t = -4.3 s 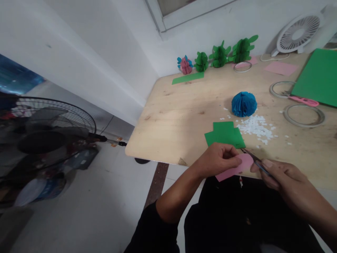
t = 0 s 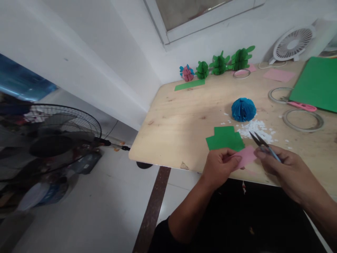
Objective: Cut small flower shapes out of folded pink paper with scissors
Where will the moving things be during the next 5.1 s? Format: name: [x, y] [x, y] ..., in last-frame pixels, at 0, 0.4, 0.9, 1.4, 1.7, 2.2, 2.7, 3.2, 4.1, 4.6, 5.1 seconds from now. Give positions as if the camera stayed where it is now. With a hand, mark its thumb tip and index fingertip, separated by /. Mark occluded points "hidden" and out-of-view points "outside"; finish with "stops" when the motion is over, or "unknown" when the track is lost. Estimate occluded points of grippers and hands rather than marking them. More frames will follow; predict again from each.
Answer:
pink paper piece: [244, 157] [240, 155] [243, 158] [244, 158] [244, 158] [240, 155] [237, 157] [235, 158] [236, 154] [228, 148] [221, 144]
blue-handled thread snips: [267, 148] [259, 165] [258, 163] [258, 161] [258, 162] [259, 164] [259, 166] [259, 168] [267, 151] [261, 150] [250, 168]
left hand: [247, 158]/[243, 162] [242, 151]/[238, 155] [245, 153]/[242, 157] [247, 154]/[243, 158] [246, 153]/[243, 158] [242, 152]/[241, 159] [241, 154]/[236, 161] [240, 157]/[234, 162] [233, 156]/[231, 155] [237, 152]/[236, 154] [232, 144]/[231, 146]
right hand: [256, 152]/[258, 157] [262, 159]/[259, 179] [256, 159]/[257, 178] [258, 159]/[259, 177] [258, 159]/[260, 177] [259, 161]/[257, 176] [259, 164]/[256, 179] [260, 167]/[254, 178] [253, 153]/[256, 159] [250, 151]/[250, 156] [253, 162]/[255, 187]

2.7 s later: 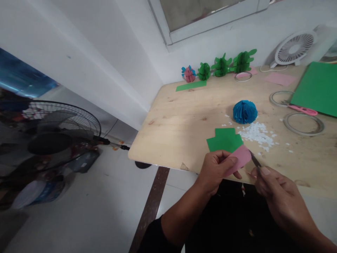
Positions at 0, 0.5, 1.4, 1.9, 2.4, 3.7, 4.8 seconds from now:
pink paper piece: [238, 159] [236, 160] [237, 156] [229, 150] [222, 146] [229, 151] [227, 151]
blue-handled thread snips: [260, 169] [260, 171] [268, 153] [262, 152] [251, 170] [253, 167] [254, 173]
left hand: [243, 157]/[237, 163] [242, 159]/[235, 164] [234, 158]/[232, 157] [239, 154]/[237, 156] [234, 146]/[232, 148] [242, 151]/[241, 152] [243, 156]/[240, 158]
right hand: [260, 166]/[257, 181] [261, 170]/[254, 180] [254, 156]/[257, 162] [252, 154]/[251, 159] [254, 165]/[256, 189] [255, 159]/[249, 175] [255, 167]/[250, 180]

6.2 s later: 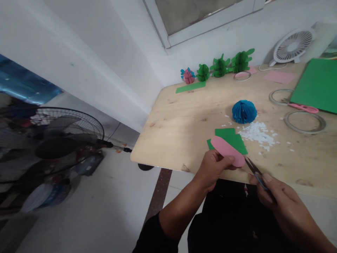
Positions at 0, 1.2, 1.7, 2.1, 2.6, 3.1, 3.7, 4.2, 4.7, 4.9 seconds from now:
pink paper piece: [228, 151] [233, 153] [235, 154] [234, 155] [236, 157] [238, 157] [238, 158] [236, 157] [241, 162] [240, 161]
left hand: [241, 157]/[239, 157] [249, 160]/[246, 161] [251, 161]/[247, 163] [250, 164]/[246, 165] [253, 167]/[248, 167] [254, 167]/[248, 167] [254, 166]/[249, 168] [251, 165]/[247, 166] [257, 172]/[251, 169] [255, 171]/[251, 170]
right hand: [262, 174]/[263, 194] [259, 168]/[265, 196] [259, 170]/[255, 189] [258, 173]/[255, 185] [259, 173]/[259, 192] [258, 172]/[260, 194] [259, 171]/[260, 193] [260, 173]/[259, 191] [258, 168]/[265, 196] [256, 168]/[264, 196]

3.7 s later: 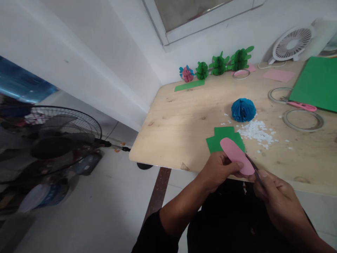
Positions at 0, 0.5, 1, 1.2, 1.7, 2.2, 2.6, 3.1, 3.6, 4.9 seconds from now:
pink paper piece: [237, 156] [235, 155] [240, 160] [239, 159] [239, 159] [231, 153] [238, 159] [247, 160] [240, 155] [245, 159]
blue-handled thread snips: [258, 174] [258, 176] [258, 173] [257, 173] [255, 172] [262, 171] [265, 161] [275, 149] [267, 158] [259, 168]
left hand: [253, 164]/[248, 166] [250, 163]/[246, 164] [256, 170]/[250, 167] [254, 169]/[250, 168] [253, 168]/[249, 169] [244, 157]/[241, 159] [247, 159]/[246, 160] [249, 167]/[242, 168] [242, 152]/[235, 158] [247, 155]/[242, 161]
right hand: [258, 169]/[258, 190] [259, 171]/[258, 189] [256, 166]/[264, 194] [255, 166]/[262, 193] [253, 165]/[259, 190] [264, 164]/[265, 189] [249, 165]/[258, 177] [259, 153]/[268, 162] [269, 152]/[267, 173] [257, 163]/[257, 182]

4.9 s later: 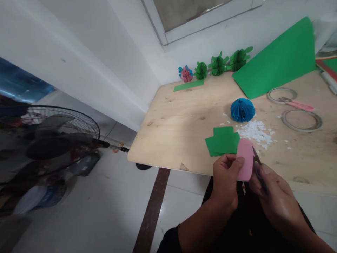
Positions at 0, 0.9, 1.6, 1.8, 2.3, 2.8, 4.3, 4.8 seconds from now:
pink paper piece: [245, 160] [248, 161] [252, 163] [253, 163] [251, 164] [253, 167] [239, 166] [239, 168]
blue-handled thread snips: [259, 169] [260, 167] [263, 164] [263, 164] [262, 165] [263, 163] [261, 167] [261, 157]
left hand: [247, 155]/[242, 161] [251, 159]/[245, 163] [255, 162]/[248, 169] [256, 162]/[248, 169] [253, 164]/[248, 168] [256, 165]/[251, 172] [244, 164]/[234, 168] [246, 167]/[234, 170]
right hand: [257, 163]/[257, 183] [257, 163]/[263, 186] [258, 164]/[261, 185] [258, 163]/[259, 184] [257, 165]/[262, 187] [259, 162]/[260, 179] [263, 162]/[264, 184] [250, 162]/[252, 169]

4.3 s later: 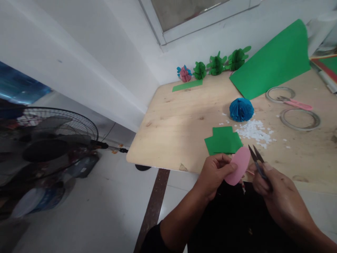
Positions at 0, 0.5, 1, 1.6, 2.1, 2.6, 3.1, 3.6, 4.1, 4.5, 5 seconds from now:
pink paper piece: [238, 166] [238, 168] [236, 152] [226, 149] [230, 149] stops
blue-handled thread snips: [260, 167] [260, 156] [262, 156] [258, 167] [255, 167] [255, 167] [255, 168] [254, 166] [254, 167] [255, 167] [258, 167]
left hand: [243, 164]/[234, 168] [246, 166]/[233, 170] [236, 155]/[233, 156] [240, 152]/[237, 152] [243, 152]/[243, 154] stops
right hand: [262, 162]/[264, 183] [249, 161]/[252, 168] [248, 160]/[251, 165] [260, 161]/[259, 182] [257, 163]/[254, 182] [256, 164]/[256, 184] [255, 164]/[248, 174] [254, 164]/[256, 185] [256, 163]/[259, 185] [255, 163]/[257, 185] [259, 162]/[259, 184]

